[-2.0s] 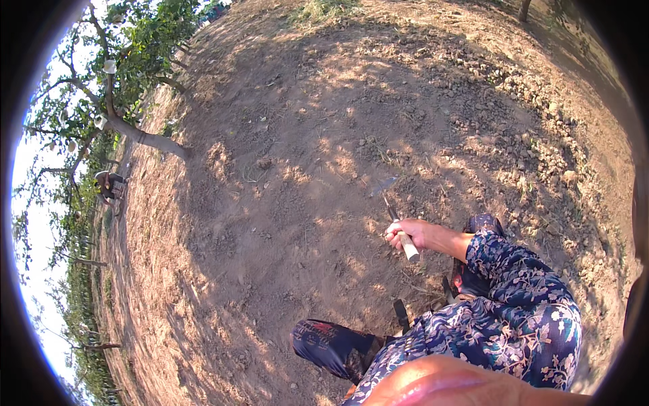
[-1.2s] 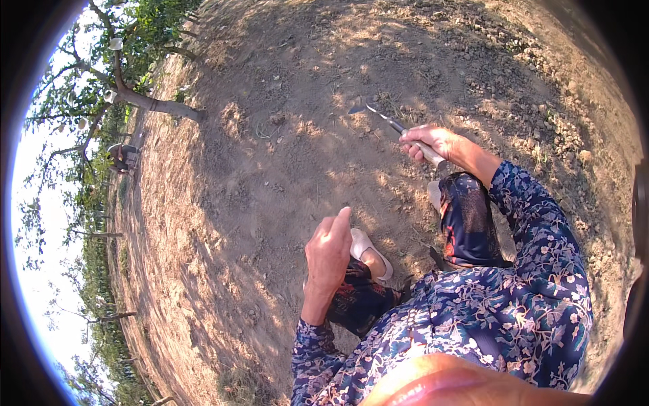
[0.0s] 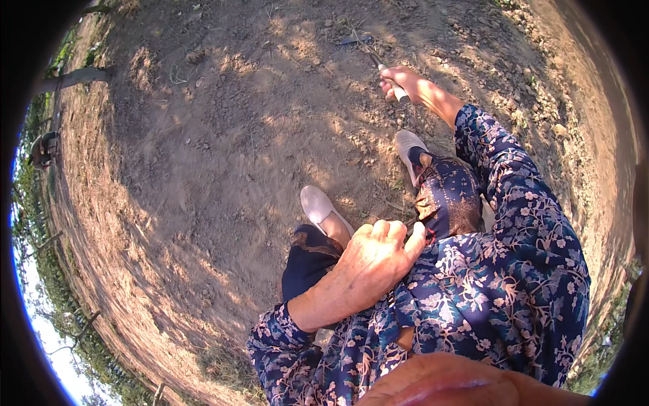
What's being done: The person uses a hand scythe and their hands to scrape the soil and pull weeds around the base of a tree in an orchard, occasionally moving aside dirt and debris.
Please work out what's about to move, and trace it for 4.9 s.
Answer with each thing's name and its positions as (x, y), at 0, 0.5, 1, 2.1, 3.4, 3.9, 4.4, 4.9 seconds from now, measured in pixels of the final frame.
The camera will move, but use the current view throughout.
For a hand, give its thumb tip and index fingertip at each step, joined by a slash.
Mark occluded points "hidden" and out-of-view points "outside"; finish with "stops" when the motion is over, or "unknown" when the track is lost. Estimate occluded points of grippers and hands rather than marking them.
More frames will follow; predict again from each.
small hand scythe with wooden handle: (377, 63) (365, 86) (333, 18) (307, 64) (372, 51) (430, 22) (459, 43) (444, 89)
left hand: (401, 256)/(421, 229) (399, 254)/(418, 222) (391, 250)/(408, 216) (375, 250)/(394, 210) (368, 241)/(388, 204) (378, 247)/(398, 208) (386, 247)/(407, 212) (387, 241)/(407, 208)
right hand: (380, 70)/(382, 76) (374, 97)/(375, 103) (333, 30)/(337, 36) (316, 72)/(319, 77) (383, 67)/(384, 72) (426, 32)/(426, 37) (461, 59)/(460, 64) (448, 103)/(447, 110)

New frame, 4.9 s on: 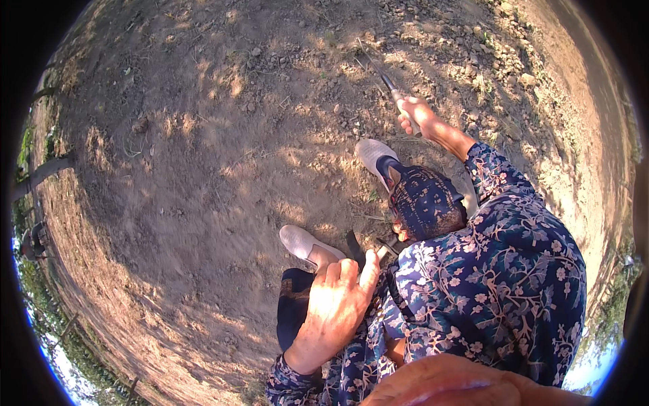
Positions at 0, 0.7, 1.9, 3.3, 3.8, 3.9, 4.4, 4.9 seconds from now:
small hand scythe with wooden handle: (389, 84) (415, 138) (351, 54) (438, 114) (450, 132) (453, 98) (465, 133) (470, 173)
left hand: (361, 288)/(371, 253) (363, 302)/(366, 258) (354, 290)/(360, 257) (359, 288)/(367, 259) (354, 285)/(356, 260) (349, 283)/(351, 259) (349, 285)/(353, 260) (343, 284)/(346, 262)
right hand: (397, 98)/(399, 105) (431, 158)/(431, 163) (360, 70)/(363, 78) (442, 135)/(443, 141) (454, 146)/(454, 154) (452, 107)/(450, 114) (468, 147)/(466, 154) (478, 194)/(477, 200)

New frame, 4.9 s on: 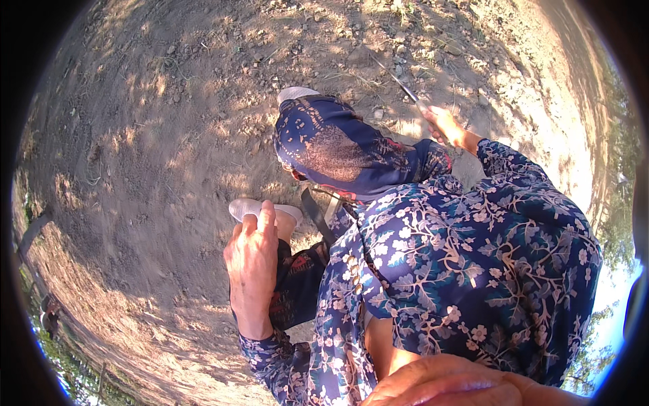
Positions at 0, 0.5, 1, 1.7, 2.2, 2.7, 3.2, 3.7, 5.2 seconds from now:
small hand scythe with wooden handle: (409, 92) (323, 81) (265, 109) (326, 32) (218, 155) (205, 238) (231, 257) (224, 254) (207, 283)
left hand: (269, 230)/(265, 206) (262, 234)/(262, 212) (265, 236)/(262, 217) (222, 252)/(207, 235) (219, 239)/(212, 227) (224, 230)/(219, 219) (246, 255)/(245, 249) (239, 253)/(238, 247) (219, 280)/(221, 278)
right hand: (424, 112)/(426, 119) (347, 92)/(349, 96) (345, 109)/(346, 105) (278, 28)/(277, 35) (199, 156)/(196, 165) (272, 197)/(251, 190) (369, 256)/(349, 266) (378, 262)/(383, 276) (270, 302)/(264, 303)

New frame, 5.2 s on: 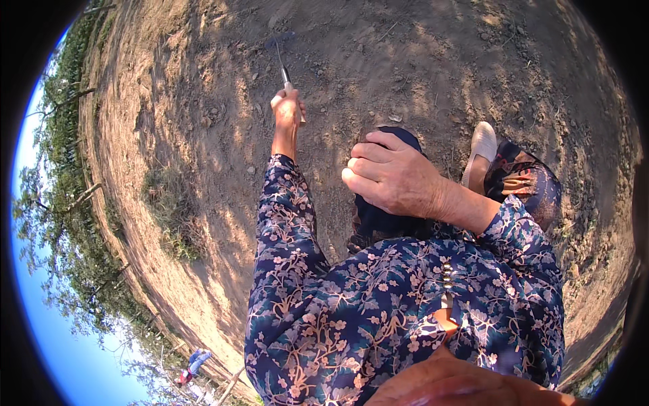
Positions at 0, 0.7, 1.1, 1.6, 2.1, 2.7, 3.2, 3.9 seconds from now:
small hand scythe with wooden handle: (286, 77) (326, 121) (284, 35) (340, 110) (280, 109) (271, 121) (263, 146) (229, 176)
left hand: (296, 92)/(296, 93) (332, 129)/(334, 127) (296, 47)/(298, 50) (345, 127)/(348, 127) (290, 126)/(292, 128) (283, 135)/(285, 136) (274, 161)/(276, 162) (236, 178)/(239, 180)
right hand: (364, 186)/(361, 179) (356, 201)/(342, 189) (349, 214)/(337, 199) (341, 227)/(328, 214) (341, 228)/(330, 217) (336, 230)/(324, 218) (334, 237)/(320, 222) (332, 240)/(314, 227)

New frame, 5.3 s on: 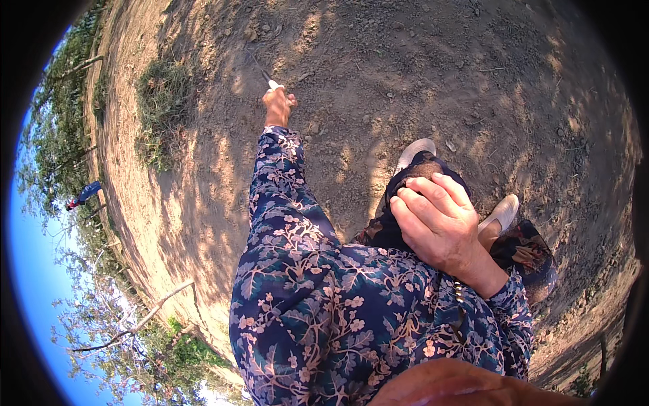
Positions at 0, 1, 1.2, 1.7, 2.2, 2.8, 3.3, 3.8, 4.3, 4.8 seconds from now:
small hand scythe with wooden handle: (269, 79) (316, 71) (312, 73) (332, 114) (337, 133) (353, 137) (337, 152) (336, 106) (385, 129) (398, 81)
left hand: (285, 85)/(284, 88) (330, 85)/(328, 87) (324, 91)/(323, 92) (346, 138)/(342, 135) (351, 152)/(349, 153) (357, 159)/(357, 154) (346, 180)/(344, 175) (350, 126)/(347, 126) (379, 157)/(375, 152) (394, 98)/(390, 97)
right hand: (410, 219)/(403, 201) (405, 218)/(397, 201) (404, 217)/(398, 199) (408, 211)/(404, 194) (404, 203)/(402, 190) (405, 140)/(393, 137) (502, 121)/(490, 107) (510, 138)/(502, 128) (529, 174)/(522, 152) (529, 174)/(528, 163)

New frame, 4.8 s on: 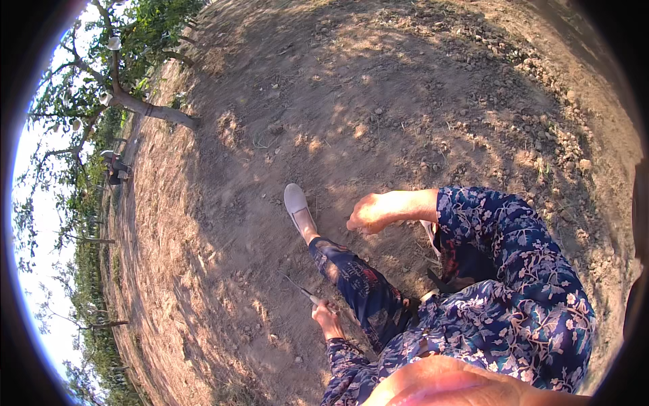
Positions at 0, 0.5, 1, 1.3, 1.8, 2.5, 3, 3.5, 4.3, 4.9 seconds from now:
small hand scythe with wooden handle: (307, 293) (299, 223) (356, 245) (303, 223) (305, 196) (333, 175) (333, 189) (334, 204) (324, 235) (355, 256)
left hand: (319, 300)/(317, 303) (317, 239)/(314, 239) (382, 273)/(380, 273) (322, 233)/(320, 233) (321, 203)/(319, 205) (350, 191)/(347, 191) (392, 273)/(391, 272) (353, 219)/(351, 221) (339, 244)/(338, 246) (375, 274)/(373, 274)
right hand: (363, 229)/(356, 227) (360, 234)/(353, 233) (370, 269)/(362, 267) (369, 269)/(362, 267) (379, 277)/(373, 270) (385, 279)/(374, 271) (372, 271)/(365, 267) (373, 260)/(370, 258) (369, 269)/(367, 266) (369, 269)/(364, 267)

